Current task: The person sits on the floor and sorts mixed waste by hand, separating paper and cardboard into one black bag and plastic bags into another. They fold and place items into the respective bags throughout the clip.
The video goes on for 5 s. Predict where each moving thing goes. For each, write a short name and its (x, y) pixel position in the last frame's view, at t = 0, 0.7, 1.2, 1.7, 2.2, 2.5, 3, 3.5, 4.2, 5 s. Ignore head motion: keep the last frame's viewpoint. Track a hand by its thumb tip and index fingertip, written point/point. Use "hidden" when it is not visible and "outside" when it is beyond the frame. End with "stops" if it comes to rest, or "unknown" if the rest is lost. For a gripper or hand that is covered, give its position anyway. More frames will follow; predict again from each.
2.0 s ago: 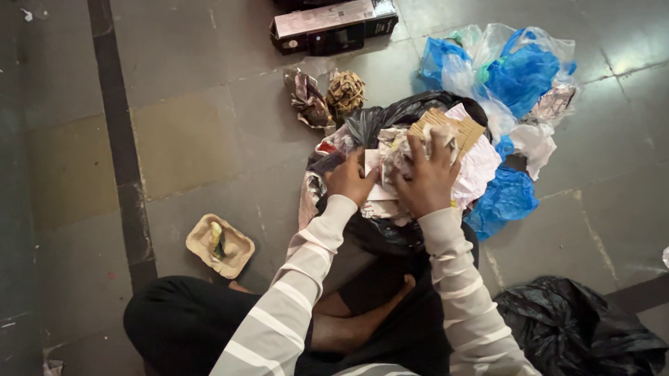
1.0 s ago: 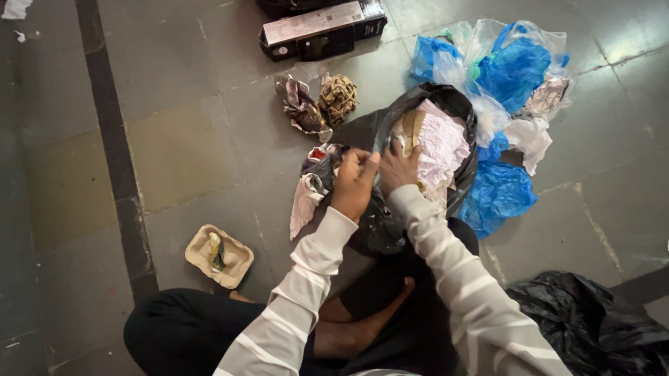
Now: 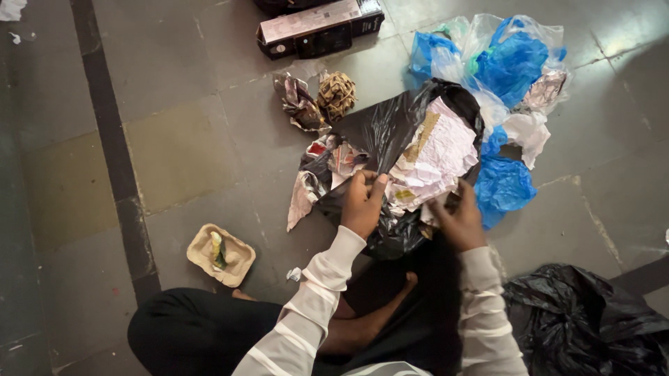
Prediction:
black bag of paper waste: (406, 167) (404, 163) (411, 165) (389, 170) (332, 192) (271, 194) (192, 197) stops
beige pulp tray: (221, 255) (221, 255) (221, 255) (221, 255) (221, 255) (197, 256) (157, 259) (113, 262) (104, 329) (280, 225)
tiny white paper wad: (294, 275) (294, 275) (294, 275) (294, 275) (294, 275) (294, 275) (294, 275) (294, 275) (369, 210) (363, 188)
left hand: (384, 178)/(379, 180) (385, 180)/(379, 181) (335, 181)/(316, 178) (313, 166)/(311, 158) (268, 159)/(272, 153) (210, 166)/(209, 149) (54, 227)/(77, 217) (144, 257)/(121, 244) (125, 318)/(108, 311) (290, 266)/(284, 242)
right hand: (434, 199)/(457, 177) (422, 199)/(442, 182) (486, 138)/(522, 125) (443, 153)/(442, 138) (393, 192)/(396, 178) (344, 197)/(361, 179) (306, 196)/(319, 176) (319, 239)/(322, 214) (376, 207)/(377, 202) (310, 214)/(307, 206)

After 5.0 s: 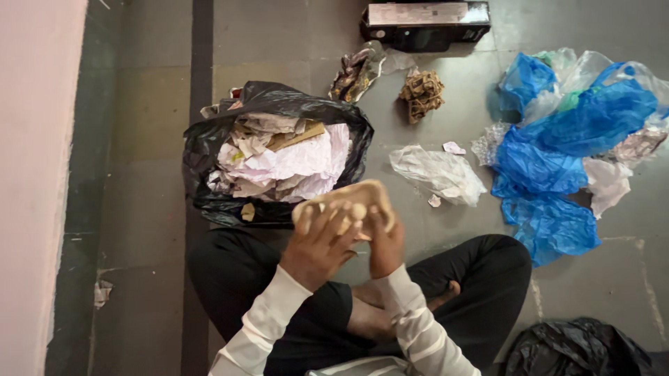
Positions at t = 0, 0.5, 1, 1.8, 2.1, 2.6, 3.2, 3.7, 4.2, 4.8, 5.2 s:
black bag of paper waste: (277, 157) (273, 153) (268, 158) (270, 159) (268, 160) (267, 159) (270, 164) (268, 164) (274, 164) (268, 166) (266, 167)
beige pulp tray: (343, 209) (348, 179) (263, 211) (269, 224) (269, 224) (269, 224) hidden hidden hidden hidden hidden
crumpled brown paper ball: (421, 93) (421, 93) (421, 93) (413, 88) (398, 112) (408, 168) (251, 206) (243, 210) (250, 212) stops
dark printed newspaper piece: (356, 73) (356, 73) (356, 73) (356, 73) (356, 73) (356, 73) (356, 73) (356, 73) (356, 73) (359, 109) (388, 201)
left hand: (347, 249)/(351, 225) (283, 235)/(285, 226) (276, 247)/(277, 235) (288, 245)/(282, 231) (283, 244)/(281, 232) (277, 243)/(277, 242) (272, 256)/(273, 245) (264, 244)/(263, 231) (270, 242)/(272, 235) (266, 248)/(266, 239) (262, 246)/(263, 238)
right hand: (375, 207)/(370, 199) (381, 173)/(380, 155) (278, 216)/(274, 195) (407, 104)/(439, 77) (398, 128)/(409, 105) (398, 186)/(430, 167) (257, 233)/(248, 215) (266, 211)/(255, 192) (362, 106)/(372, 80) (359, 138)/(361, 125) (386, 215)/(397, 202)

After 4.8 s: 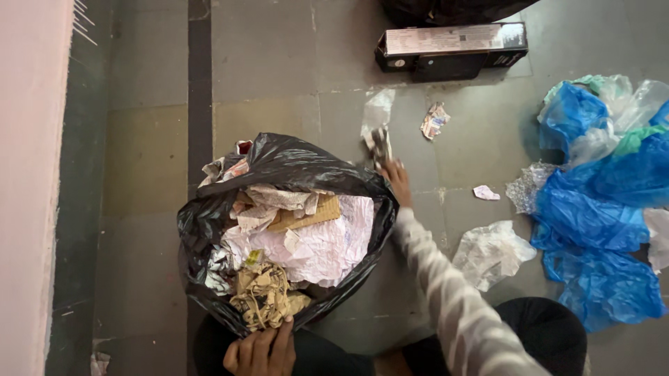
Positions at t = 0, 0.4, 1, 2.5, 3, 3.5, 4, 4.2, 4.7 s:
black bag of paper waste: (285, 232) (284, 235) (295, 241) (243, 219) stops
dark printed newspaper piece: (379, 146) (416, 253) (319, 278) (287, 229) stops
small printed paper scrap: (434, 121) (434, 121) (434, 121) (434, 121) (452, 136) (463, 182) (332, 215) (233, 240) (311, 252)
small pink paper scrap: (485, 193) (485, 193) (485, 193) (485, 193) (485, 193) (466, 189) (309, 236) (218, 263) (182, 275)
left hand: (286, 329)/(285, 319) (282, 332)/(283, 323) (290, 347)/(297, 339) (434, 194)/(428, 168) (448, 173)/(427, 140) (441, 197)/(439, 192) (263, 263)/(258, 253) (215, 276)/(195, 256) (305, 270)/(266, 236)
right hand: (380, 177)/(382, 163) (415, 267)/(426, 252) (321, 295)/(351, 278) (492, 175)/(502, 166) (524, 167)/(529, 161) (512, 168)/(515, 163) (496, 168)/(500, 163) (489, 168)/(493, 164) (489, 168)/(493, 164)

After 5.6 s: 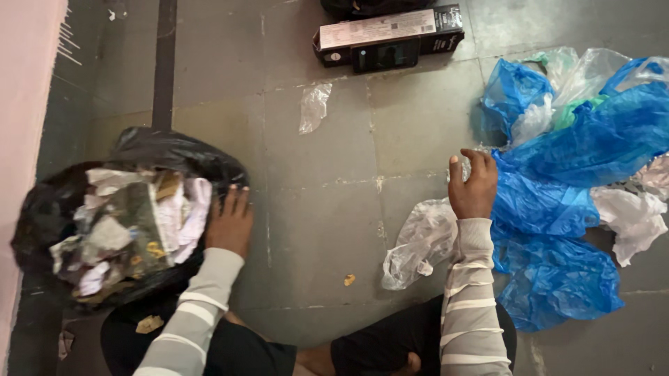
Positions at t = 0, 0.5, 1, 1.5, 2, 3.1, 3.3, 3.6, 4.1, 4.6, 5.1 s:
translucent white plastic bag: (420, 242) (420, 242) (431, 215) (325, 192) (248, 234) stops
large blue plastic bag: (570, 162) (570, 162) (567, 138) (483, 134) (337, 209) stops
bunch of clear, green and blue plastic bags: (568, 92) (568, 92) (568, 92) (568, 92) (575, 117) (436, 147) (436, 158) (433, 171) (444, 176) stops
white crumpled sheet: (631, 220) (664, 204) (601, 209) (348, 279) stops
left hand: (245, 222)/(247, 202) (325, 256)/(312, 224) (429, 264)/(431, 229) (341, 221)/(329, 196) (377, 243)/(354, 210) (193, 325)/(178, 313) (202, 338)/(199, 310) (248, 353)/(244, 331) outside/(261, 354) (308, 357)/(302, 334) (313, 334)/(307, 312)
right hand: (454, 159)/(464, 152) (564, 187)/(631, 192) (492, 185)/(531, 172) (448, 169)/(448, 161) (596, 156)/outside (436, 195)/(464, 176) (461, 205)/(489, 191) (457, 225)/(486, 215) (439, 237)/(463, 227) (548, 321)/(563, 312) (562, 322)/(600, 328)

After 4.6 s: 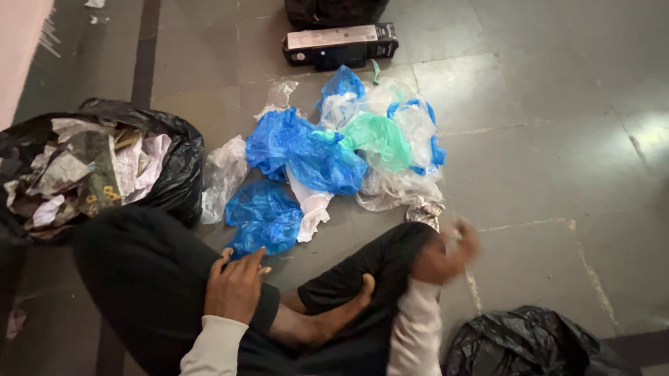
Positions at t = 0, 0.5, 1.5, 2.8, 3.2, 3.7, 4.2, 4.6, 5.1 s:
small blue plastic bag: (262, 217) (262, 217) (262, 217) (272, 196) (278, 192) (277, 202) (279, 214) (298, 205) (305, 221)
empty black plastic bag: (525, 345) (549, 332) (512, 196) stops
left hand: (265, 267)/(262, 248) (270, 257)/(266, 239) (247, 226)/(247, 212) (294, 203)/(282, 193) (291, 196)/(280, 190) (265, 192)/(266, 191) (242, 206)/(258, 202) (262, 196)/(274, 193) (292, 208)/(302, 212)
right hand: (450, 231)/(459, 225) (474, 270)/(502, 276) (351, 180)/(361, 173) (340, 196)/(343, 180) (333, 206)/(335, 193) (326, 203)/(327, 191) (319, 201)/(319, 192) (316, 203)/(320, 187) (315, 219)/(321, 209)

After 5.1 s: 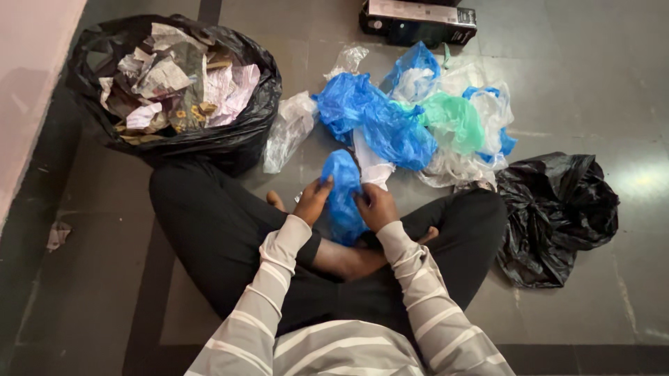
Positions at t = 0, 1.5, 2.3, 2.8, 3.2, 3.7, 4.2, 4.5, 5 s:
small blue plastic bag: (342, 193) (317, 153) (337, 179) (341, 184) (352, 192) (333, 199) (353, 198) (345, 190) (353, 195)
left hand: (331, 178)/(336, 185) (287, 152)/(283, 147) (314, 173)/(316, 181) (325, 173)/(323, 174) (346, 198)/(340, 170) (305, 173)/(311, 177) (340, 197)/(343, 201) (342, 198)/(326, 180) (345, 205)/(343, 188)
right hand: (353, 193)/(360, 185) (371, 173)/(399, 151) (351, 193)/(359, 181) (352, 193)/(356, 177) (358, 188)/(354, 189) (346, 207)/(352, 180) (361, 191)/(362, 182) (365, 189)/(352, 181) (357, 203)/(361, 185)

